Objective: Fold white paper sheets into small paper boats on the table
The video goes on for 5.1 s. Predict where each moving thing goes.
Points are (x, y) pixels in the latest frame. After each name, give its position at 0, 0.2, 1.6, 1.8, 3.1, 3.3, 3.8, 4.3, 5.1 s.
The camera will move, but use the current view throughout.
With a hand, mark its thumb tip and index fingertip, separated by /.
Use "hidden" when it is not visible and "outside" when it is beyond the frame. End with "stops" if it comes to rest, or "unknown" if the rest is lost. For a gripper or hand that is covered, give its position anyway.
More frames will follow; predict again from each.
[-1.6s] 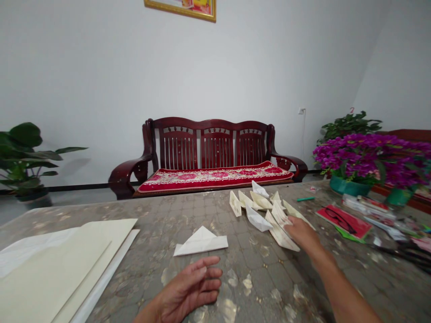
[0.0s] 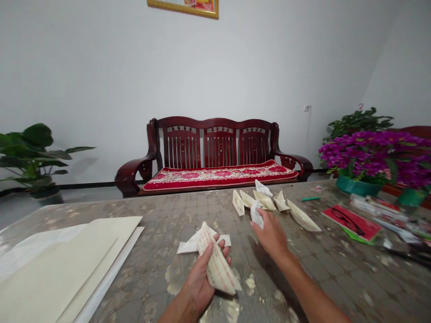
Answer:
red-printed cream paper boat: (218, 262) (211, 257) (209, 252) (210, 261) (217, 275) (218, 273) (217, 273) (216, 278) hidden
white paper boat: (256, 214) (256, 212) (214, 231) (216, 248) hidden hidden hidden hidden hidden
small cream paper boat: (238, 203) (238, 203) (216, 225) (214, 228) (212, 255) (214, 252) hidden hidden hidden
cream paper boat: (248, 199) (248, 199) (248, 199) (248, 199) (229, 210) (227, 211) (213, 254) stops
bunch of white and cream paper boats: (269, 198) (269, 198) (269, 198) (269, 198) (269, 198) (269, 198) (269, 198) (264, 194) (265, 189)
left hand: (217, 244)/(216, 237) (212, 243)/(210, 233) (206, 235)/(211, 228) (209, 237)/(214, 231) (212, 238)/(211, 231) (212, 237)/(211, 230) (214, 248)/(207, 233) (214, 246)/(212, 234) (215, 245)/(215, 235)
right hand: (252, 224)/(255, 214) (257, 224)/(261, 214) (222, 238)/(214, 220) (218, 249)/(207, 230) unknown

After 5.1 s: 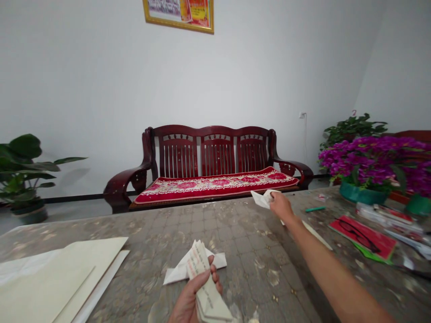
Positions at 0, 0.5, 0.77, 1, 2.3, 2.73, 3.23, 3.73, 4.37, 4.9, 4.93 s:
cream paper boat: (207, 289) (207, 287) (212, 288) (219, 291) (196, 293) (210, 301) (208, 296) (230, 301) (184, 284) (205, 309) (206, 309)
bunch of white and cream paper boats: (266, 199) (272, 211) (266, 222) (241, 259) (231, 292) (216, 294) (200, 315) (222, 321) (167, 304) outside outside
long cream paper boat: (315, 235) (316, 239) (304, 238) (265, 294) outside outside hidden hidden hidden hidden hidden
left hand: (211, 272)/(211, 257) (212, 273)/(210, 257) (214, 268)/(212, 258) (219, 264)/(217, 251) (206, 274)/(203, 259) (211, 270)/(219, 261) (214, 287)/(217, 275) (207, 297)/(218, 287) (185, 264)/(193, 258) outside/(221, 316) outside/(224, 317)
right hand: (273, 202)/(269, 199) (282, 221)/(283, 218) (275, 235)/(273, 232) (246, 270)/(238, 261) (237, 294)/(228, 275) (220, 305)/(208, 290) (226, 278)/(222, 272) outside (210, 261)/(204, 251) (197, 286)/(210, 241) (198, 286)/(210, 242)

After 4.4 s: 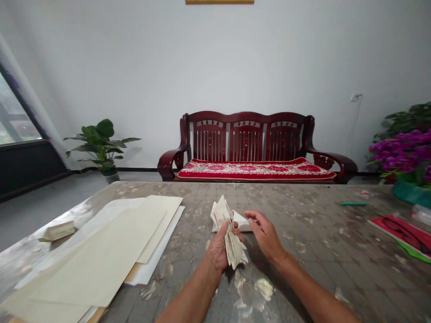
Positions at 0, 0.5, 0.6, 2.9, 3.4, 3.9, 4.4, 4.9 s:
white folded paper sheet: (239, 223) (239, 223) (239, 223) (239, 223) (230, 224) (244, 219) stops
cream paper boat: (228, 233) (244, 251) (245, 252) hidden hidden hidden hidden hidden
bunch of white and cream paper boats: (230, 233) (246, 251) (247, 251) hidden hidden hidden hidden hidden
left hand: (231, 219)/(235, 218) (253, 267)/(260, 256) (254, 267)/(262, 257) unknown
right hand: (250, 221)/(244, 214) (242, 233)/(247, 209) (243, 233)/(248, 210) (256, 229)/(251, 213) (251, 228)/(245, 226) (253, 227)/(243, 220) (235, 248)/(236, 227) (249, 239)/(246, 223)

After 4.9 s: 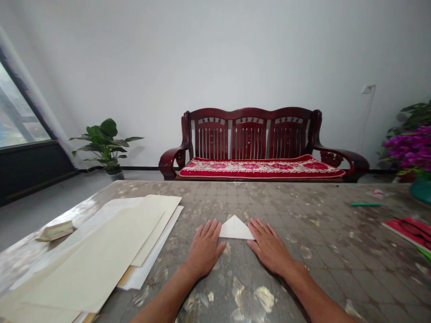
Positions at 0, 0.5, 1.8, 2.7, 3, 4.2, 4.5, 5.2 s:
white folded paper sheet: (235, 229) (236, 226) (247, 233) (242, 222) (241, 227) (240, 239) stops
left hand: (222, 243)/(222, 226) (230, 238)/(231, 220) (239, 242)/(242, 225) (244, 241)/(243, 218) (246, 243)/(244, 218) (231, 225)/(238, 225) (228, 225)/(235, 224) (229, 235)/(236, 226)
right hand: (250, 242)/(247, 225) (251, 234)/(244, 220) (269, 211)/(251, 205) (241, 230)/(236, 219) (242, 228)/(235, 217) (248, 231)/(234, 218) (249, 232)/(237, 218) (251, 234)/(244, 236)

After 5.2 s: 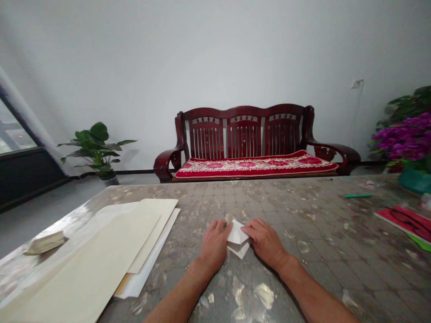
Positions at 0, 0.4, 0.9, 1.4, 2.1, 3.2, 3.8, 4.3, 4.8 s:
left hand: (227, 235)/(234, 225) (228, 242)/(239, 229) (237, 254)/(239, 232) (231, 240)/(238, 227) (228, 231)/(232, 219) (229, 244)/(230, 246) (230, 240)/(233, 234) (229, 239)/(232, 234) (229, 237)/(231, 237)
right hand: (250, 232)/(242, 235) (250, 234)/(245, 238) (252, 240)/(246, 246) (249, 237)/(246, 239) (251, 234)/(250, 237) (241, 244)/(237, 246) (246, 242)/(238, 246) (239, 243)/(240, 238) (247, 237)/(251, 234)

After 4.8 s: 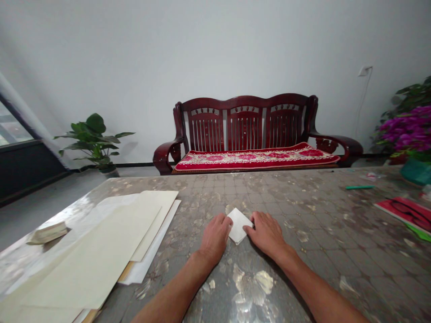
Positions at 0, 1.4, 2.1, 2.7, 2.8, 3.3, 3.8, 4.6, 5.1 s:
left hand: (229, 227)/(231, 227) (231, 229)/(235, 215) (231, 235)/(239, 224) (232, 226)/(236, 224) (230, 223)/(233, 224) (226, 217)/(225, 223) (226, 218)/(223, 222) (228, 228)/(243, 219) (237, 228)/(236, 231)
right hand: (246, 227)/(251, 224) (251, 217)/(245, 207) (258, 229)/(246, 229) (252, 230)/(244, 227) (251, 226)/(246, 228) (251, 218)/(254, 224) (252, 218)/(254, 220) (253, 220)/(245, 222) (254, 223)/(255, 221)

